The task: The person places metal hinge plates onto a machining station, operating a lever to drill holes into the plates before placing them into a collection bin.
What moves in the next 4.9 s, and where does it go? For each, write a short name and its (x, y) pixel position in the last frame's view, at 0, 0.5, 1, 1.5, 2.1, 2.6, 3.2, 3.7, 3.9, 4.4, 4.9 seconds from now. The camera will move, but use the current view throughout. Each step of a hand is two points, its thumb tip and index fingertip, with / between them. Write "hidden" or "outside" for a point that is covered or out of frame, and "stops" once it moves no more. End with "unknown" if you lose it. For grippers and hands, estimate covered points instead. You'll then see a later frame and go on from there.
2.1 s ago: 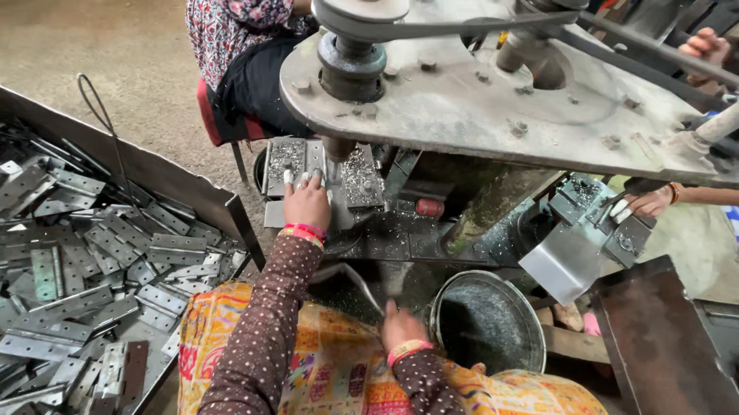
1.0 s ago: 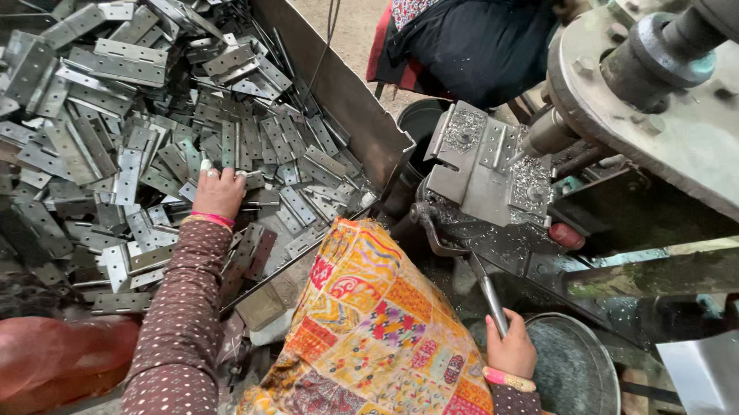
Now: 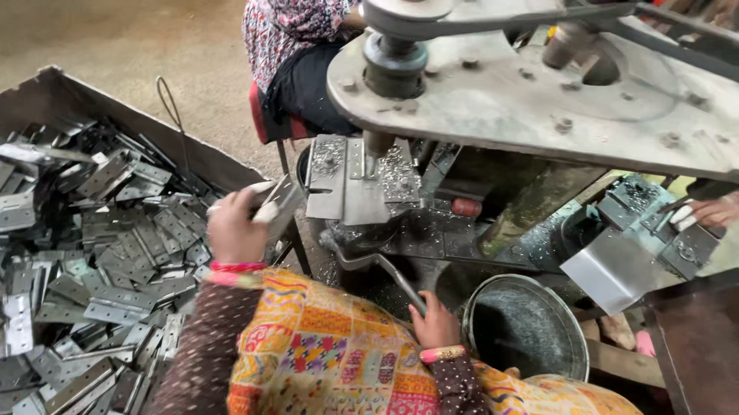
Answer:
bent metal lever: (390, 270) (390, 273) (384, 277) (380, 272) (381, 271) (382, 279) (381, 279) (379, 286) (386, 271) stops
steel hinge plate: (277, 207) (364, 206) (357, 187) (356, 187) (357, 180) (356, 174) (358, 167) (355, 169) (361, 177) (355, 199) (354, 205)
left hand: (268, 210)/(259, 197) (358, 237)/(353, 224) (352, 210)/(349, 199) (355, 206)/(349, 198) (353, 205)/(351, 204) (352, 198)/(350, 196) (350, 195)/(350, 193) (349, 191)/(350, 191) (355, 201)/(356, 202) (347, 211)/(345, 197) (350, 233)/(337, 214)
right hand: (411, 306)/(422, 294) (407, 307)/(417, 294) (415, 317)/(419, 308) (408, 307)/(415, 313) (407, 314)/(415, 308) (404, 315)/(413, 310) (406, 314)/(412, 314) (401, 317)/(411, 319) (407, 315)/(420, 306) (406, 306)/(417, 294) (404, 307)/(416, 297)

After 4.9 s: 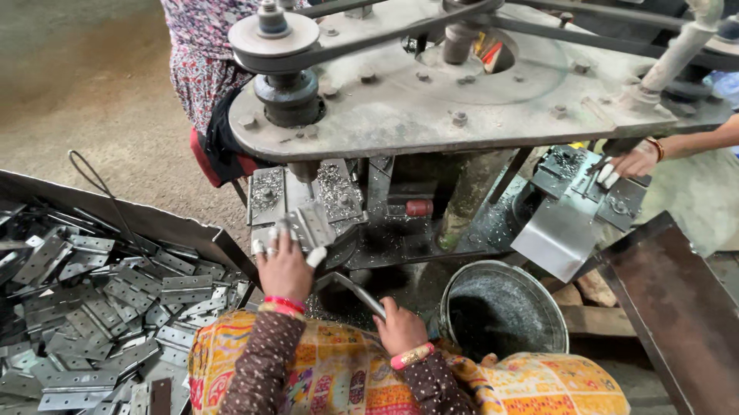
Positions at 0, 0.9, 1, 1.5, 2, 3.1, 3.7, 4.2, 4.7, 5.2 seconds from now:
bent metal lever: (350, 285) (355, 293) (355, 288) (359, 289) (358, 293) (359, 283) (364, 289) (357, 285) (363, 288) (357, 286)
steel hinge plate: (300, 231) (300, 211) (300, 207) (303, 199) (304, 196) (305, 191) stops
steel hinge plate: hidden hidden hidden hidden hidden hidden hidden (82, 384) (137, 344) (289, 235)
left hand: (305, 258)/(289, 243) (308, 232)/(300, 221) (307, 234)/(300, 223) (307, 234)/(303, 226) (305, 220)/(304, 216) (308, 224)/(308, 222) (261, 267)/(254, 252) (85, 396)/(102, 362) (121, 359)/(125, 331) (311, 245)/(295, 231)
right hand: (375, 318)/(385, 305) (388, 332)/(396, 320) (390, 323)/(396, 315) (389, 321)/(403, 319) (395, 327)/(397, 310) (392, 322)/(402, 316) (388, 318)/(399, 303) (388, 314)/(398, 299) (386, 315)/(394, 301) (382, 315)/(390, 301)

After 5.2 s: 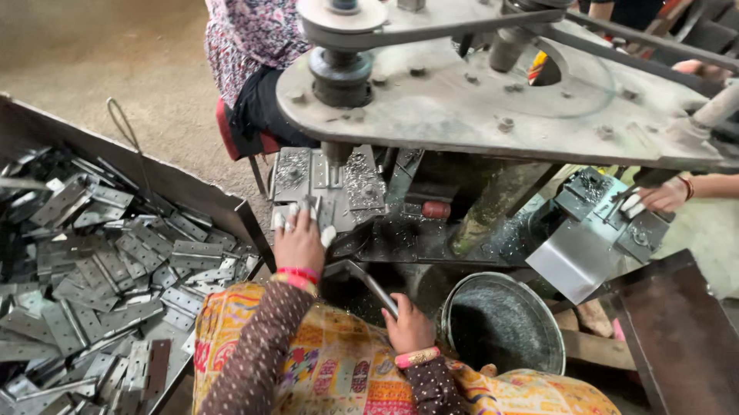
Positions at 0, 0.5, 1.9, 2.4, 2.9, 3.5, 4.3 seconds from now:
steel hinge plate: (305, 216) (327, 198) (328, 183) (325, 178) (326, 177) (316, 216) (330, 212)
left hand: (325, 229)/(311, 213) (327, 213)/(323, 205) (325, 202)/(325, 200) (322, 205)/(322, 204) (322, 200)/(323, 199) (310, 223)/(308, 218) (330, 231)/(324, 219)
right hand: (384, 309)/(394, 296) (385, 315)/(395, 301) (389, 334)/(399, 324) (386, 323)/(401, 309) (386, 318)/(397, 311) (379, 314)/(392, 306) (381, 315)/(394, 306)

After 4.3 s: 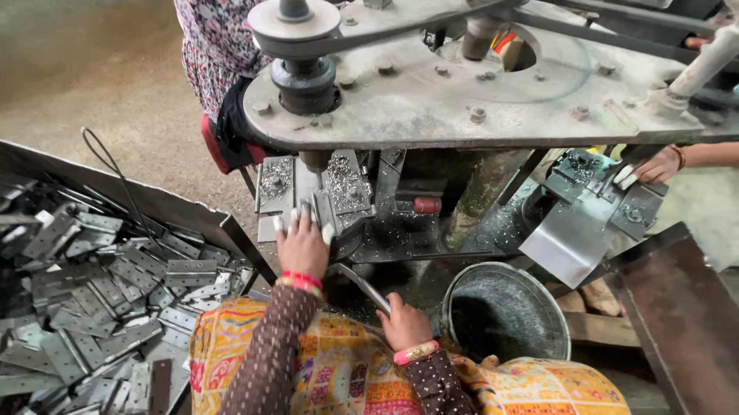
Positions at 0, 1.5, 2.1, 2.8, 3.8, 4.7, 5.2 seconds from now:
bent metal lever: (352, 277) (357, 282) (355, 275) (345, 233) stops
steel hinge plate: (315, 214) (309, 184) (308, 175) (305, 166) stops
left hand: (319, 234)/(312, 222) (311, 204)/(311, 201) (310, 203)/(310, 203) (296, 291)/(289, 277) (313, 274)/(305, 265) (251, 249)/(247, 236) (254, 244)/(251, 232)
right hand: (378, 311)/(390, 301) (388, 331)/(396, 320) (388, 328)/(395, 317) (380, 311)/(397, 289) (449, 347)/(452, 340) (406, 332)/(401, 323) (402, 335)/(400, 333)

